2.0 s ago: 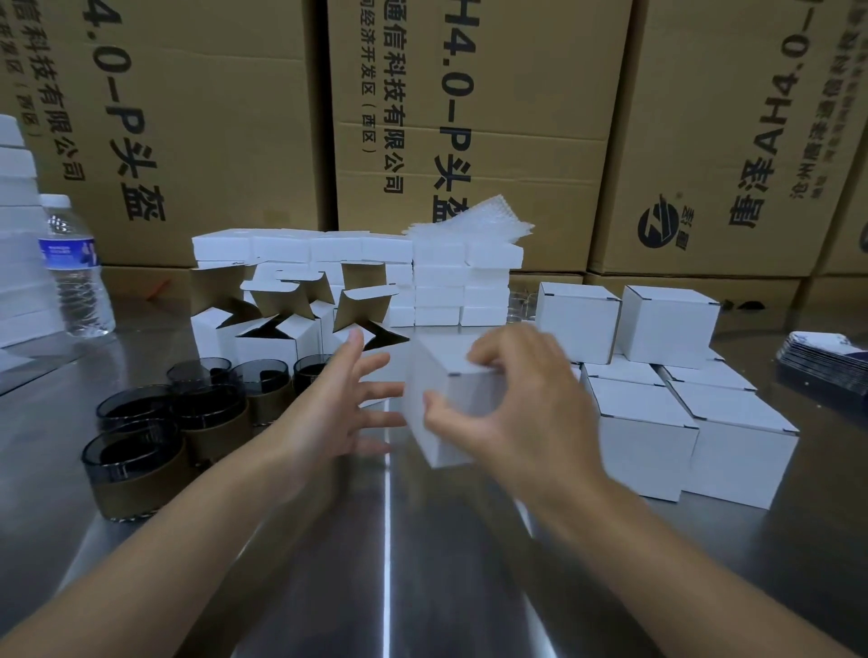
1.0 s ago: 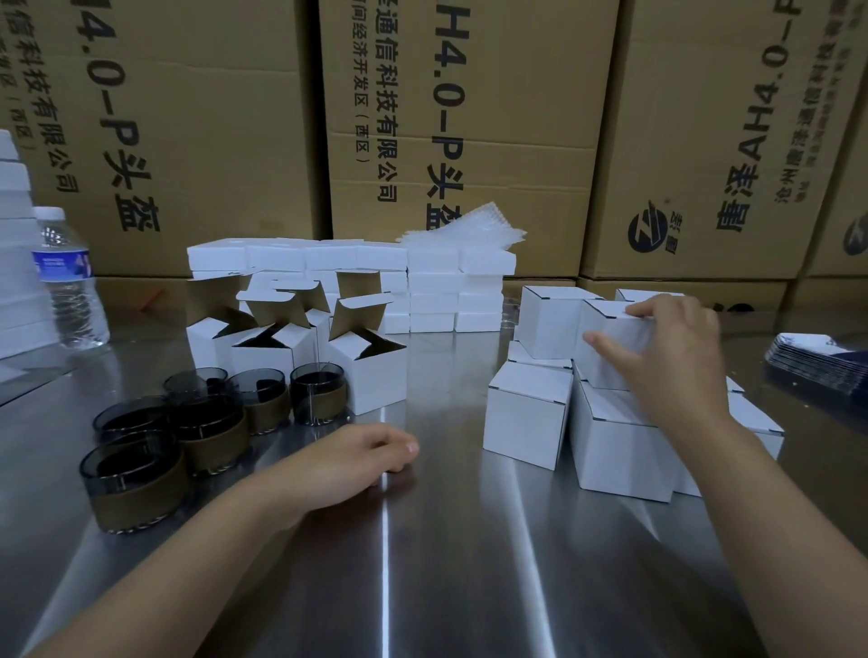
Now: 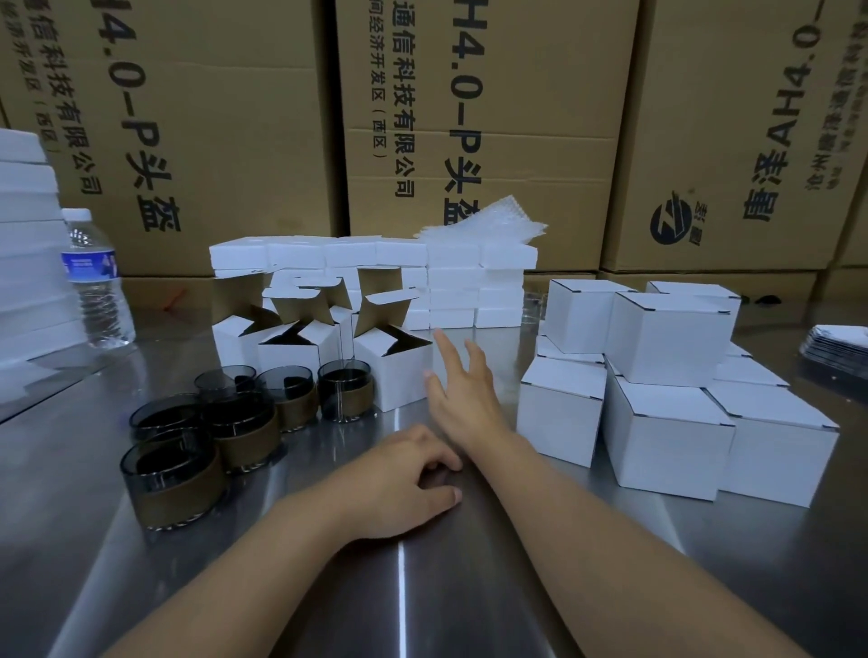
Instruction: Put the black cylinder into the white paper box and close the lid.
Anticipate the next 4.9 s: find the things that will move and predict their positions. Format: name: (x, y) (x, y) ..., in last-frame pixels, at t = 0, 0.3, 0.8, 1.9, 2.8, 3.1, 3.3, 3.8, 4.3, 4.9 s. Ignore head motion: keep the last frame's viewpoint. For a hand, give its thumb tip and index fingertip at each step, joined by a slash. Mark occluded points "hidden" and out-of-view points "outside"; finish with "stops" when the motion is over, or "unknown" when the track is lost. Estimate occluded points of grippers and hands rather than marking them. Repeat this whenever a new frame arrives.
white paper box: (395, 366) (395, 366) (421, 385) (451, 456) (439, 438) (441, 440) (440, 442) (445, 446) stops
left hand: (462, 485)/(468, 458) (463, 487)/(470, 459) (454, 465)/(465, 464) (441, 406)/(437, 410) (378, 381)/(385, 364) (383, 381)/(420, 350) (375, 382)/(406, 343) (459, 429)/(417, 358) (462, 450)/(424, 370) (468, 450)/(422, 377)
right hand: (429, 370)/(434, 328) (430, 372)/(417, 339) (432, 369)/(430, 360) (454, 425)/(454, 422) (453, 423)/(438, 395) (469, 409)/(458, 393) (469, 412)/(452, 384) (476, 403)/(470, 395) (488, 403)/(482, 404) (510, 378)/(516, 405)

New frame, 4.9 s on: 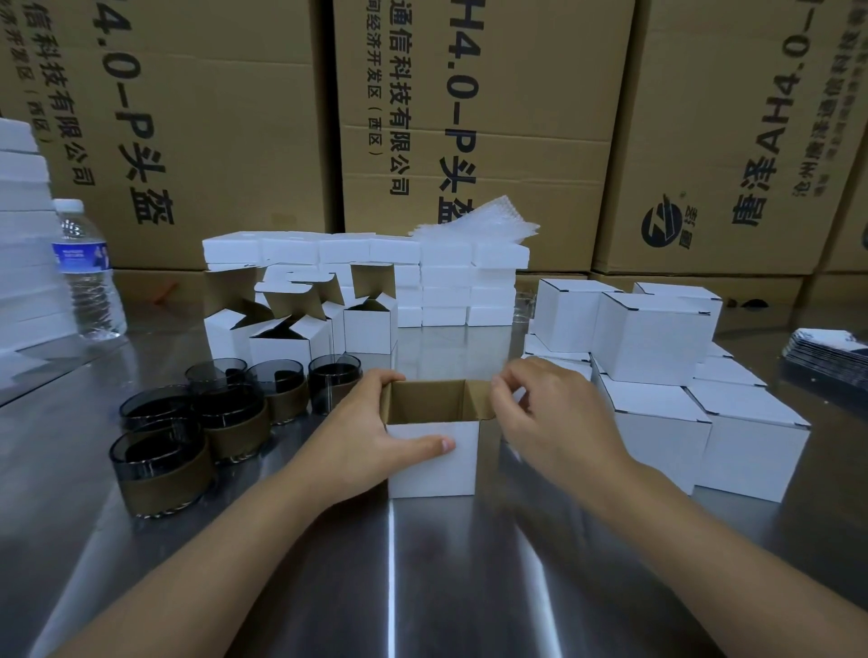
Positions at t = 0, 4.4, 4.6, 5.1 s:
black glass cylinder with brown band: (161, 469) (460, 372) (469, 367) (483, 368)
left hand: (452, 442)/(410, 372) (471, 440)/(434, 383) (471, 443)/(435, 385) (466, 446)/(433, 384)
right hand: (496, 374)/(502, 400) (435, 412)/(466, 331) (439, 409)/(476, 318) (457, 410)/(484, 327)

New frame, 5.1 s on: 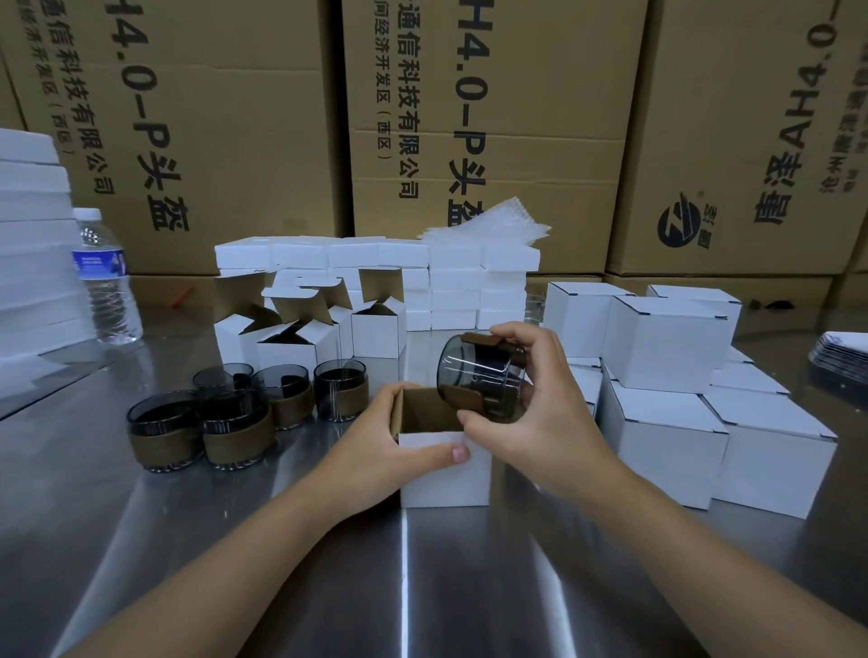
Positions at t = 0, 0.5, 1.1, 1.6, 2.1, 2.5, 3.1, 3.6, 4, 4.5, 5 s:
black glass cylinder with brown band: (484, 376) (505, 365) (502, 366) (539, 339) (522, 333) (502, 358) (495, 350) (480, 353) (458, 372) (444, 400) (438, 414)
right hand: (459, 419)/(486, 333) (490, 325)/(498, 306) (498, 356)/(493, 352) (549, 305)/(523, 354) (537, 311)/(504, 341) (522, 304)/(502, 338) (507, 312)/(495, 344) (474, 357)/(490, 365) (460, 391)/(467, 379) (450, 415)/(452, 399) (450, 417)/(442, 422)

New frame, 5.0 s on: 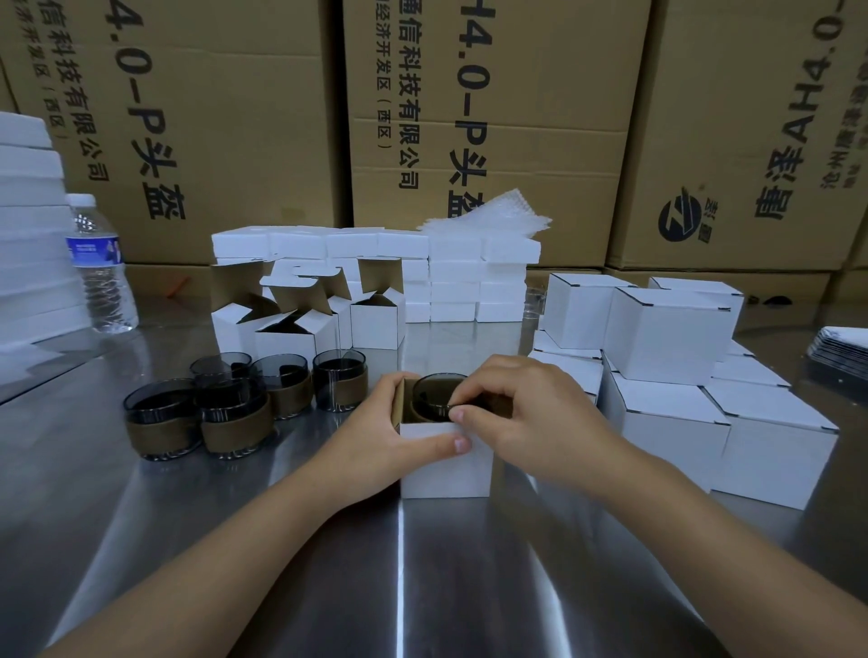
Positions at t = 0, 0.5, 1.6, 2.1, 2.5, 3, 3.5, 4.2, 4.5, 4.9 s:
left hand: (468, 443)/(436, 386) (467, 440)/(438, 383) (387, 409)/(416, 406) (418, 391)/(434, 395) (420, 389)/(436, 391) (421, 386)/(421, 354) (405, 383)/(434, 385) (438, 446)/(444, 399) (432, 418)/(439, 379) (431, 407)/(442, 388)
right hand: (451, 407)/(443, 411) (444, 409)/(455, 441) (542, 377)/(509, 338) (527, 380)/(512, 350) (479, 378)/(490, 368) (470, 386)/(464, 355) (479, 376)/(464, 390) (466, 445)/(447, 396) (464, 421)/(454, 380) (463, 411)/(447, 387)

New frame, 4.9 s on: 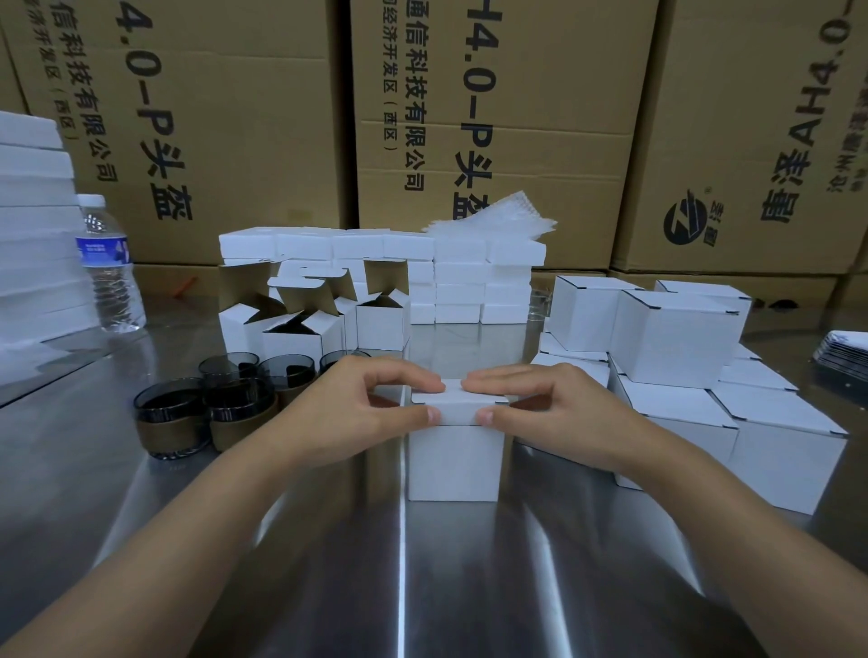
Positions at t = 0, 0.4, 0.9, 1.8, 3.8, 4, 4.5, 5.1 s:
white paper box: (456, 442) (455, 443) (452, 441) (574, 331) (592, 337) stops
white paper box: (302, 342) (302, 342) (302, 342) (302, 342) (302, 342) (306, 324) (363, 303) (407, 398)
left hand: (439, 408)/(450, 389) (431, 402)/(451, 402) (432, 408)/(445, 412) (415, 419)/(427, 413) (420, 451)/(419, 433) (426, 447)/(424, 442) (439, 442)/(446, 451) (428, 381)/(425, 334)
right hand: (471, 412)/(455, 389) (469, 405)/(451, 400) (417, 444)/(450, 405) (553, 335)/(582, 316) (313, 332)/(341, 317) (314, 332)/(332, 316) (375, 289)/(409, 272) (448, 411)/(460, 341)

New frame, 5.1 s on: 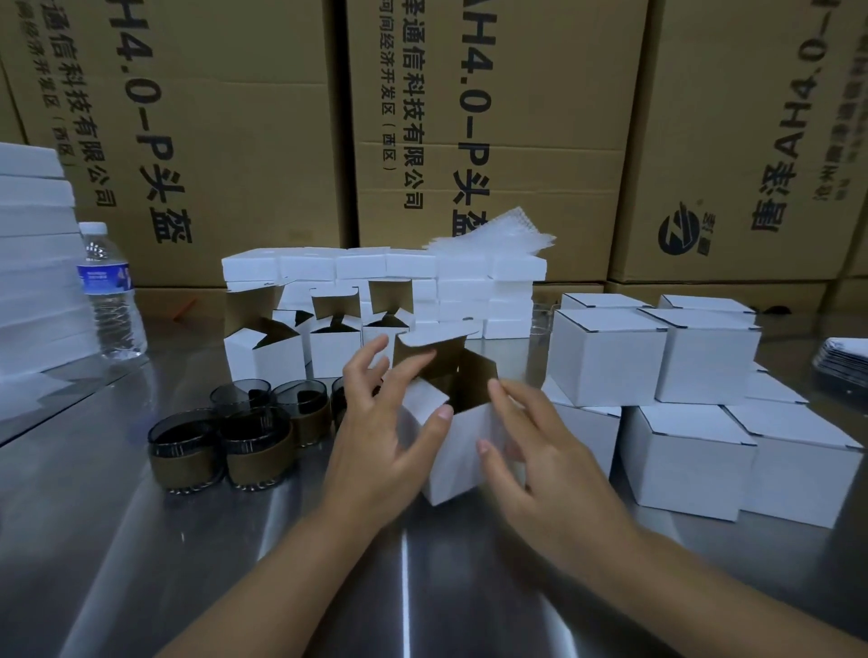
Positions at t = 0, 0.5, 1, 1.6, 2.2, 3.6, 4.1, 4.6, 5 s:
white paper box: (449, 437) (444, 462) (453, 453) (459, 439) (468, 468) (467, 475) (468, 471) (465, 470) (472, 472)
left hand: (452, 409)/(447, 361) (446, 422)/(439, 410) (416, 397)/(413, 382) (396, 396)/(411, 396) (434, 387)/(429, 365) (480, 486)/(436, 387) (486, 478)/(450, 414) (486, 476)/(449, 389) (495, 480)/(455, 397)
right hand: (472, 438)/(479, 365) (467, 450)/(460, 390) (485, 429)/(482, 379) (499, 432)/(489, 398) (500, 423)/(509, 431) (503, 433)/(498, 424) (491, 391)/(497, 395) (408, 382)/(365, 366) (411, 383)/(371, 373)

